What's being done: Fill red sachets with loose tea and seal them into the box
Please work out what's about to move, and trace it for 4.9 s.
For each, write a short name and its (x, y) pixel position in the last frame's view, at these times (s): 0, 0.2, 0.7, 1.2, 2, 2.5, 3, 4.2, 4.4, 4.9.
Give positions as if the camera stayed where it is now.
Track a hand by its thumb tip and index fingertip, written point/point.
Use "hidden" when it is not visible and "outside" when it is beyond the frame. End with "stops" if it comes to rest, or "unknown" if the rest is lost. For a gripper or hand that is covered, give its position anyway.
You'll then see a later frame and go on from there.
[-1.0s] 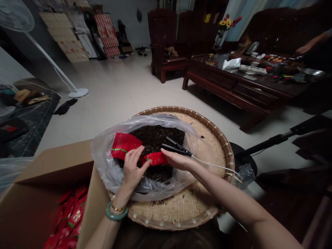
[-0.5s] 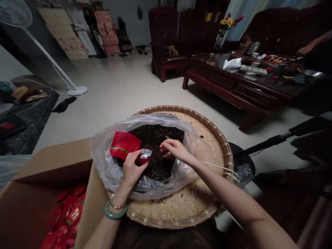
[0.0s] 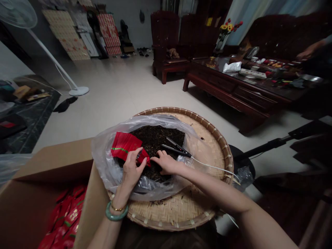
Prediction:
red tea sachet: (144, 158) (147, 158) (143, 156) (139, 160) (143, 160) (153, 163) (158, 164) (155, 166) stops
left hand: (145, 157)/(141, 147) (143, 158)/(144, 151) (133, 154)/(136, 152) (133, 156)/(139, 151) (139, 156)/(143, 152) (147, 158)/(154, 153) (149, 159)/(156, 154) (148, 160)/(147, 141) stops
right hand: (161, 174)/(150, 160) (161, 172)/(153, 162) (162, 164)/(155, 153) (165, 148)/(157, 153) (167, 151)/(160, 154) (157, 150)/(153, 155) (155, 152)/(154, 152) (158, 164)/(155, 164) (157, 164)/(151, 162) (156, 169)/(157, 168)

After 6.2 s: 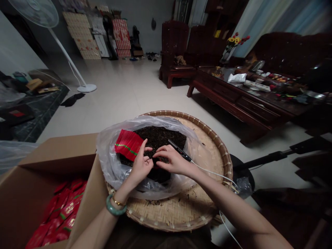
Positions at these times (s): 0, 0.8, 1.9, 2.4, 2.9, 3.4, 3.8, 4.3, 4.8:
red tea sachet: (155, 165) (160, 160) (155, 169) (155, 167) (156, 165) (157, 165) (159, 165) (156, 167) (155, 167)
left hand: (152, 161)/(147, 140) (156, 172)/(159, 162) (159, 175)/(164, 162) (151, 166)/(158, 163) (151, 166)/(156, 163) (151, 167)/(156, 167) (152, 166)/(158, 167) (153, 168)/(156, 167) (150, 167)/(157, 158)
right hand: (157, 164)/(153, 159) (164, 162)/(163, 159) (165, 178)/(165, 178) (163, 162)/(158, 158) (168, 172)/(163, 171) (171, 163)/(168, 161) (162, 162)/(159, 154) (159, 169)/(159, 166) (159, 169)/(157, 168)

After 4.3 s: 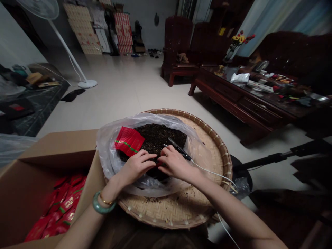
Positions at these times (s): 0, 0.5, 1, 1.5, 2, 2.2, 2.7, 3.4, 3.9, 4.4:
left hand: (153, 165)/(155, 165) (150, 165)/(157, 156) (147, 173)/(152, 173) (158, 172)/(157, 164) (157, 179)/(155, 169) (158, 181)/(156, 170) (157, 171)/(155, 161) (156, 162)/(156, 168) (156, 166)/(157, 159) (155, 168)/(158, 161)
right hand: (159, 167)/(159, 164) (159, 167)/(157, 166) (160, 173)/(158, 173) (160, 160)/(160, 159) (164, 159)/(168, 159) (163, 167)/(164, 162) (162, 157)/(161, 149) (160, 159)/(163, 161) (161, 164)/(156, 161) (158, 168)/(160, 168)

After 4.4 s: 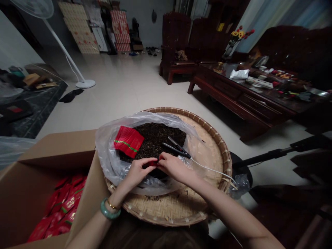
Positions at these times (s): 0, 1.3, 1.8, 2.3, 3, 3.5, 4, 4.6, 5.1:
black handheld heat sealer: (177, 147) (177, 147) (177, 147) (174, 146) (165, 153) (165, 154) (165, 154) (164, 156) (165, 153)
left hand: (155, 167)/(157, 160) (158, 159)/(159, 159) (162, 161)/(162, 157) (161, 161)/(160, 158) (163, 165)/(161, 163) (162, 164)/(159, 161) (162, 164)/(159, 161) (158, 154)/(158, 151) (160, 161)/(158, 158)
right hand: (158, 167)/(160, 167) (158, 157)/(162, 157) (156, 156)/(158, 157) (175, 151)/(173, 141) (165, 160)/(162, 153) (165, 161)/(163, 151) (164, 160)/(163, 152) (164, 161)/(162, 155) (164, 158)/(163, 152)

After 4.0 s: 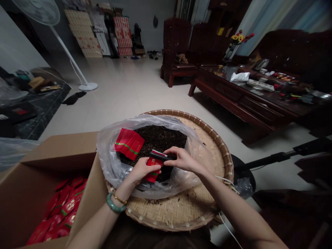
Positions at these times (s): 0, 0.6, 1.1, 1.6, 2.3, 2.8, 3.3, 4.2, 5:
red tea sachet: (154, 169) (153, 170) (153, 169) (150, 164) (162, 160) (41, 191) hidden hidden hidden
red tea sachet: hidden hidden hidden hidden hidden (132, 140) (154, 150) (155, 149) (155, 155)
black handheld heat sealer: (165, 157) (164, 159) (165, 156) (172, 149) (177, 152) stops
left hand: (162, 166)/(160, 164) (158, 156)/(159, 153) (160, 164)/(159, 160) (156, 158)/(155, 156) (150, 150)/(157, 153) (133, 149)/(135, 143) (155, 155)/(152, 158) (149, 149)/(149, 144) (152, 162)/(154, 149)
right hand: (164, 163)/(163, 155) (164, 164)/(162, 158) (165, 160)/(163, 155) (171, 151)/(172, 143) (162, 157)/(167, 158) (149, 141)/(147, 137) (160, 148)/(158, 135) (158, 153)/(154, 149) (158, 151)/(152, 156)

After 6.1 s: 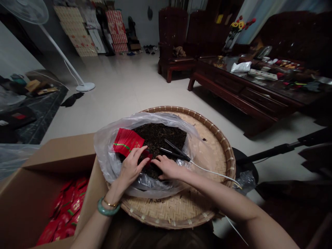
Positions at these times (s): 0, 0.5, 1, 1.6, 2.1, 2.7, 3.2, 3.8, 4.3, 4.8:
red tea sachet: (145, 158) (148, 160) (144, 158) (153, 162) (155, 166) (157, 166) (158, 167) (156, 167) (152, 169) (154, 170)
handful of loose tea: hidden hidden (162, 162) (160, 152) (158, 157) (158, 154) hidden hidden hidden hidden
left hand: (147, 157)/(148, 146) (145, 152)/(147, 151) (137, 153)/(140, 154) (147, 157)/(154, 153) (146, 157)/(153, 154) (150, 159)/(155, 148) (151, 159)/(156, 147) (149, 159)/(152, 146) stops
right hand: (160, 179)/(152, 164) (158, 175)/(151, 165) (159, 158)/(156, 155) (161, 161)/(155, 148) (160, 166)/(150, 157) (155, 162)/(153, 157) (160, 159)/(158, 164) (161, 163)/(153, 167) (160, 168)/(152, 160) (158, 170)/(153, 165)

